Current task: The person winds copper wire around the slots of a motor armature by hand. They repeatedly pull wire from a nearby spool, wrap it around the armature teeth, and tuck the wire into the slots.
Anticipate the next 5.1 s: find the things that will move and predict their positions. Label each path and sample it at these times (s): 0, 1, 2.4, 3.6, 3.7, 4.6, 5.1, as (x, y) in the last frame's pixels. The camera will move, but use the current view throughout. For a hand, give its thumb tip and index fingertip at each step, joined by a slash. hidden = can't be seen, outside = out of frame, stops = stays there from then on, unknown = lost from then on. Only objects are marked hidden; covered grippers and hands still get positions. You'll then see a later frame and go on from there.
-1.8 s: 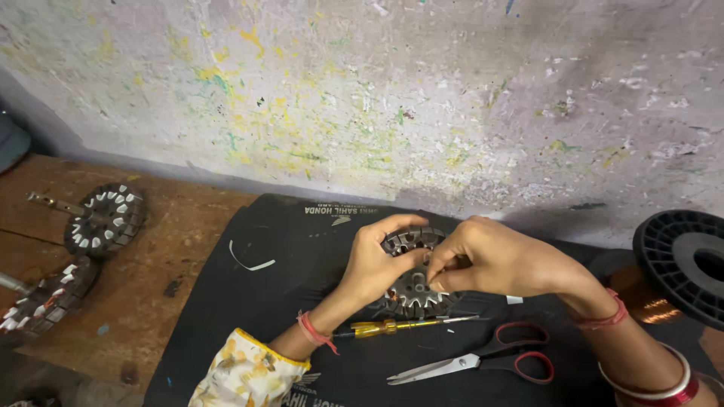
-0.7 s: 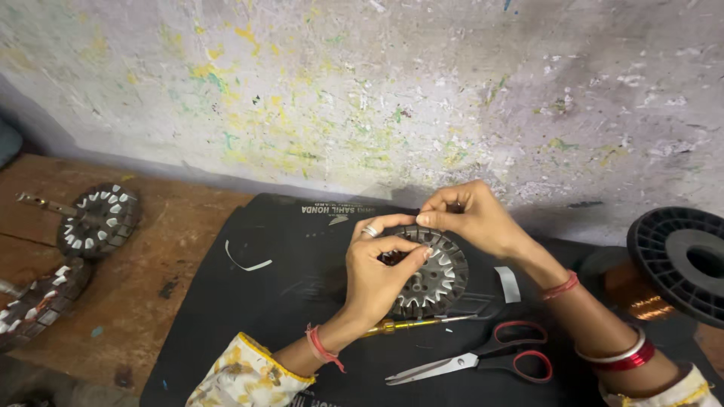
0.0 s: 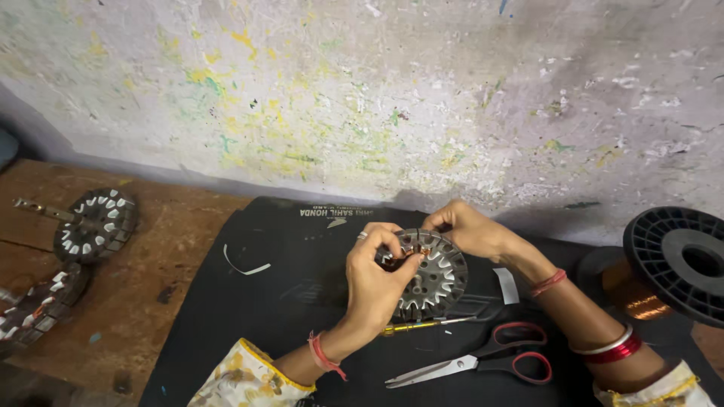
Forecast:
black spool of copper wire: (667, 274) (667, 274) (603, 257) (650, 277) (643, 278) (668, 271) (668, 271)
thin copper wire strand: (419, 237) (440, 237) hidden hidden hidden (453, 216) (455, 210)
left hand: (421, 256)/(396, 253) (427, 257)/(423, 216) (423, 250)/(411, 244) (423, 252)/(416, 236) (421, 253)/(417, 237) (424, 258)/(425, 236) (423, 260)/(429, 240)
right hand: (432, 250)/(422, 248) (455, 241)/(444, 238) (540, 221)/(606, 199) (625, 257)/(627, 199) (598, 235)/(595, 181) (463, 211)/(459, 205) (464, 199)/(466, 193)

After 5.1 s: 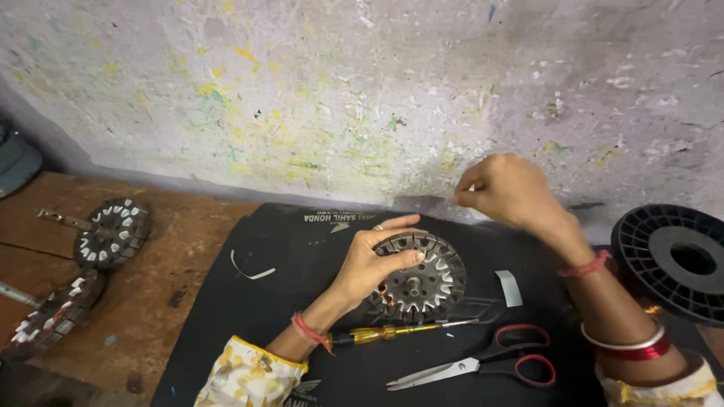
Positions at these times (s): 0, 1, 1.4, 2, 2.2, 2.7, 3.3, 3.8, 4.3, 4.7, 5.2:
thin copper wire strand: (450, 211) (446, 249) (443, 254) (426, 286) (415, 275) (414, 236) (417, 237) (426, 234) (436, 235) (442, 240) (445, 268)
left hand: (417, 260)/(423, 241) (420, 258)/(421, 246) (419, 260)/(419, 249) (420, 261)/(419, 231) (406, 263)/(420, 255) (415, 261)/(416, 252) (419, 259)/(408, 252) (424, 251)/(412, 209) (424, 257)/(420, 217) (423, 258)/(417, 221) (423, 257)/(414, 222)
right hand: (459, 200)/(461, 194) (456, 250)/(447, 240) (456, 257)/(444, 246) (446, 297)/(426, 293) (429, 289)/(412, 278) (421, 232)/(417, 222) (428, 231)/(424, 223) (433, 235)/(427, 228) (446, 231)/(445, 223) (448, 236)/(445, 223) (455, 277)/(445, 267)

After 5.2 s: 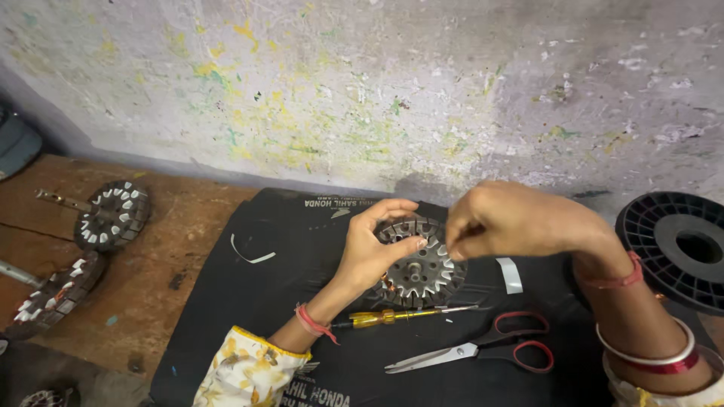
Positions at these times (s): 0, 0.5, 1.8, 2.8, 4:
thin copper wire strand: (446, 253) (432, 260) (417, 221) (449, 218) (441, 199)
left hand: (423, 242)/(415, 207) (417, 246)/(421, 227) (423, 239)/(405, 199) (422, 244)/(422, 210) (424, 242)/(431, 215)
right hand: (455, 263)/(445, 252) (443, 269)/(427, 261) (425, 213)/(424, 208) (458, 213)/(454, 203) (452, 193)/(454, 187)

